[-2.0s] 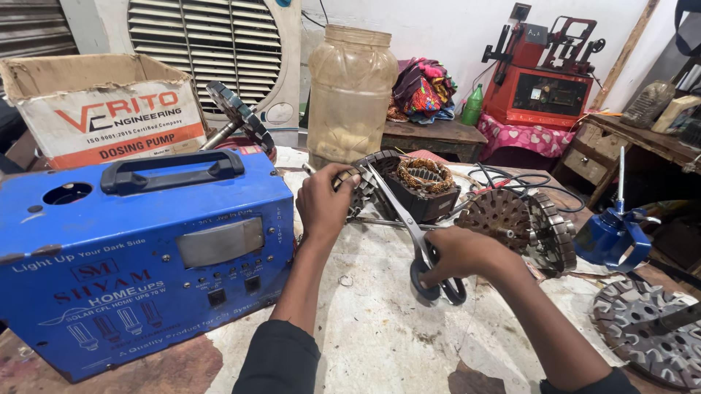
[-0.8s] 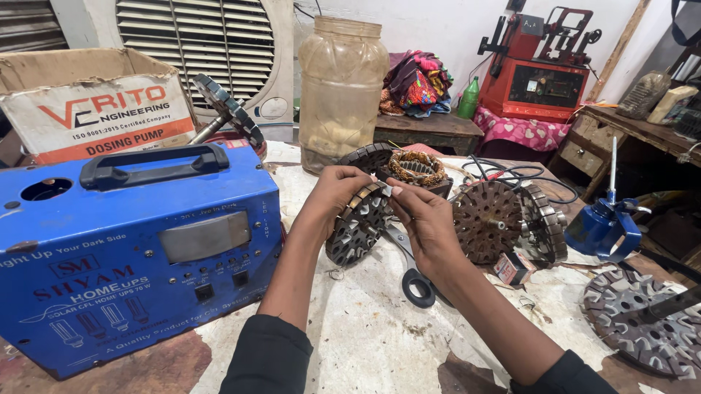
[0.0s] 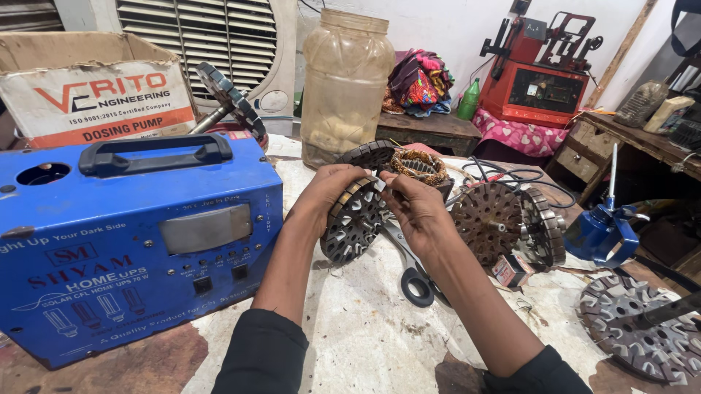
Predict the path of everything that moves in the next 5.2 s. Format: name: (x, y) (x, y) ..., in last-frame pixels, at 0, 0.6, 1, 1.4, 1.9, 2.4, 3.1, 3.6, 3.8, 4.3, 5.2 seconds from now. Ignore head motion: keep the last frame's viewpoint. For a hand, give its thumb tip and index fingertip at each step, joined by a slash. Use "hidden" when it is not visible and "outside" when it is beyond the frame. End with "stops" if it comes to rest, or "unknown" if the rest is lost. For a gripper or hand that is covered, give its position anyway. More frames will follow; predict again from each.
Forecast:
black-handled scissors: (410, 257) (410, 257) (410, 257) (410, 257) (410, 257) (410, 257) (410, 257) (410, 257) (410, 257) (410, 257) (403, 231)
left hand: (366, 171)/(367, 180) (364, 171)/(366, 178) (366, 173)/(368, 179) (363, 166)/(366, 177) (371, 151)/(376, 181) (374, 153)/(376, 182) (380, 156)/(369, 182) (367, 151)/(363, 175) (368, 154)/(366, 175) (370, 165)/(372, 177) (351, 182)/(345, 179)
right hand: (392, 180)/(385, 177) (388, 179)/(385, 182) (391, 178)/(386, 176) (386, 179)/(378, 176) (386, 194)/(384, 174) (386, 194)/(385, 179) (388, 190)/(386, 173) (390, 184)/(382, 172) (389, 183)/(378, 173) (385, 182)/(374, 170) (409, 254)/(420, 232)

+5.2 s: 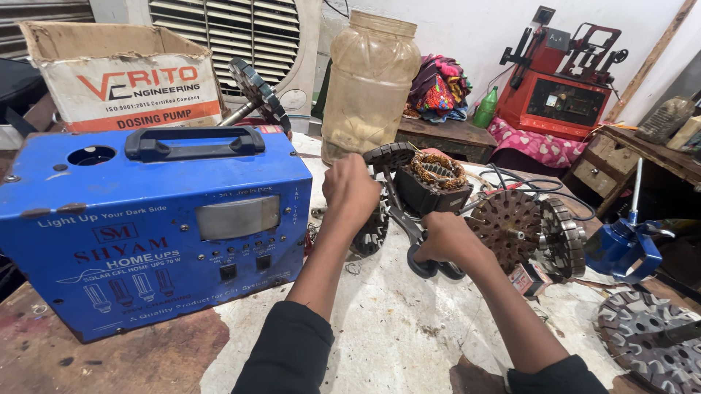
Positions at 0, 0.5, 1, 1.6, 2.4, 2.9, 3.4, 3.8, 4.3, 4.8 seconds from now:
black-handled scissors: (417, 234) (451, 205) (401, 184) (406, 192) (402, 199) (397, 192) (397, 189) (399, 190) (411, 194) (398, 198)
slotted fan stator with white paper liners: (366, 222) (363, 178) (352, 174) (353, 177) stops
left hand: (368, 183)/(361, 180) (358, 174)/(353, 160) (362, 166)/(343, 152) (364, 173)/(349, 157) (360, 165)/(344, 150) (364, 164)/(350, 151) stops
right hand: (421, 258)/(432, 237) (478, 223)/(464, 212) (383, 218)/(398, 190) (391, 243)/(414, 200) (384, 254)/(417, 195) (381, 246)/(414, 191) (380, 241)/(412, 185) (388, 244)/(410, 189) (397, 243)/(414, 203) (380, 245)/(407, 219)

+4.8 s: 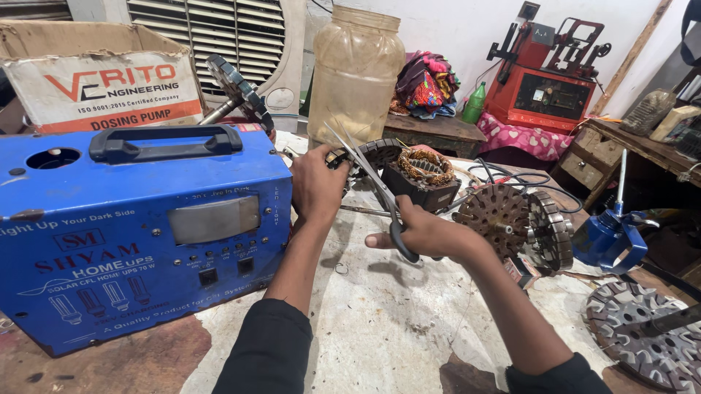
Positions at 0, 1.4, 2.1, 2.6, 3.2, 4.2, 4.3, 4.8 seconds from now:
right hand: (370, 244)/(397, 216) (385, 245)/(403, 193) (367, 244)/(402, 191) (371, 240)/(410, 220) (366, 245)/(396, 218) (382, 248)/(403, 206) (379, 245)/(404, 198) (381, 243)/(403, 188)

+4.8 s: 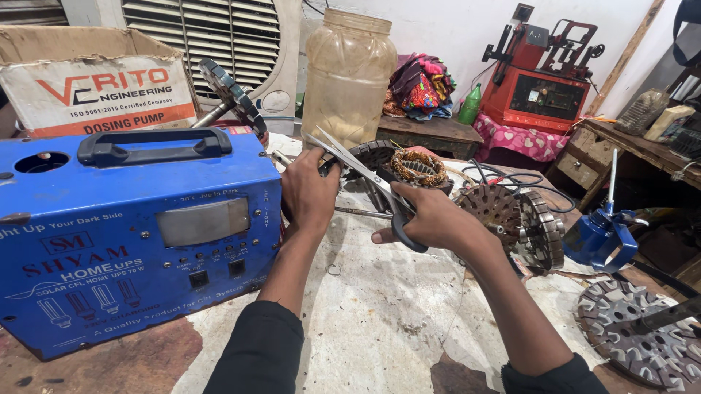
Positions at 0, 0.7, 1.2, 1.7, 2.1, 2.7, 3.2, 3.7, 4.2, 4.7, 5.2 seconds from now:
black-handled scissors: (387, 189) (391, 189) (388, 189) (390, 190) (389, 190) (388, 190) (391, 192) (406, 212) (417, 222) (410, 251) (410, 251)
slotted fan stator with white paper liners: (330, 178) (331, 179) (330, 178) (331, 179) (334, 180) (336, 182) (338, 183) (363, 196) (354, 204) (365, 210) (356, 212)
left hand: (339, 164)/(327, 153) (338, 167)/(324, 150) (339, 168)/(324, 149) (339, 164)/(325, 146) (344, 170)/(331, 154) (346, 169)/(334, 152) (347, 174)/(336, 155) (375, 181)/(360, 170) (371, 153)/(361, 167) (375, 170)/(381, 181) (369, 167)/(375, 174)
right hand: (375, 245)/(397, 189) (385, 246)/(400, 187) (371, 243)/(398, 190) (380, 243)/(400, 200) (383, 240)/(400, 207) (373, 240)/(399, 201) (386, 234)/(399, 205) (396, 251)/(416, 232) (411, 279)/(438, 259) (408, 179)/(406, 173) (391, 182)/(379, 171)

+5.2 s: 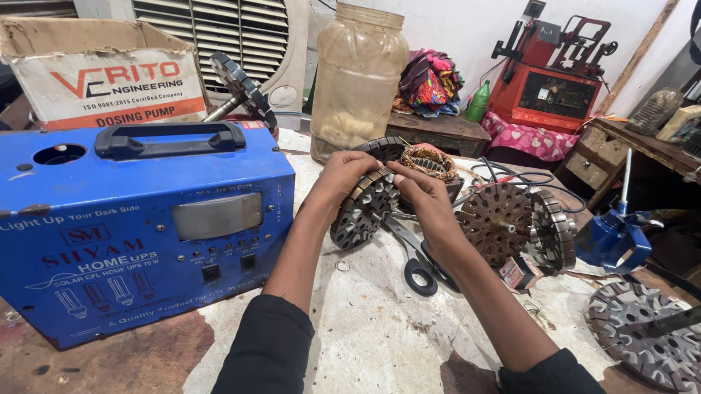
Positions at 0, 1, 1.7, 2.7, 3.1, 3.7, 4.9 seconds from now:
slotted fan stator with white paper liners: (364, 209) (363, 212) (370, 204) (393, 209) (391, 208) (392, 208) (394, 213)
left hand: (378, 163)/(383, 171) (380, 167)/(381, 176) (379, 152)/(371, 158) (335, 194)/(338, 182) (336, 205)/(341, 206) (307, 191)/(288, 161) (362, 143)/(364, 137)
right hand: (400, 179)/(388, 167) (395, 179)/(384, 168) (399, 179)/(393, 166) (418, 210)/(438, 202) (419, 214)/(428, 182) (421, 215)/(434, 180) (416, 181)/(428, 154)

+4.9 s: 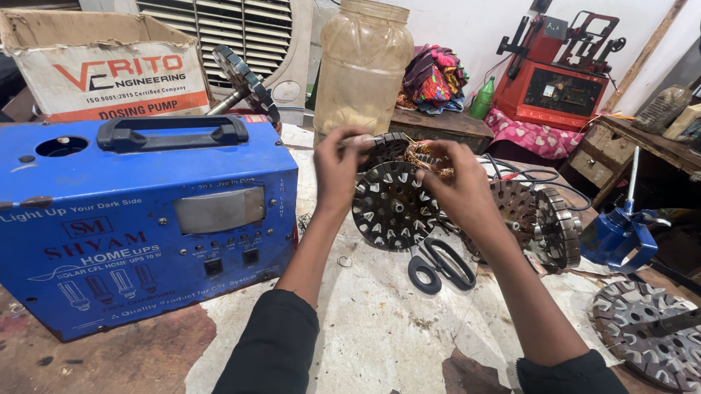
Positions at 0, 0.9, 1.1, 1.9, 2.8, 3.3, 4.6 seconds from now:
small white insulation paper piece: hidden (422, 155) (422, 157) (425, 171) (420, 176) (422, 176) hidden
left hand: (365, 139)/(367, 133) (416, 163)/(419, 148) (417, 162)/(419, 151) (423, 175)/(421, 163) (412, 171)/(412, 161) (416, 175)/(413, 167) (434, 183)/(419, 170)
right hand: (419, 177)/(432, 150) (422, 168)/(426, 146) (421, 168)/(423, 153) (428, 171)/(428, 167) (427, 177)/(431, 178) (423, 175)/(427, 181) (409, 218)/(417, 166)

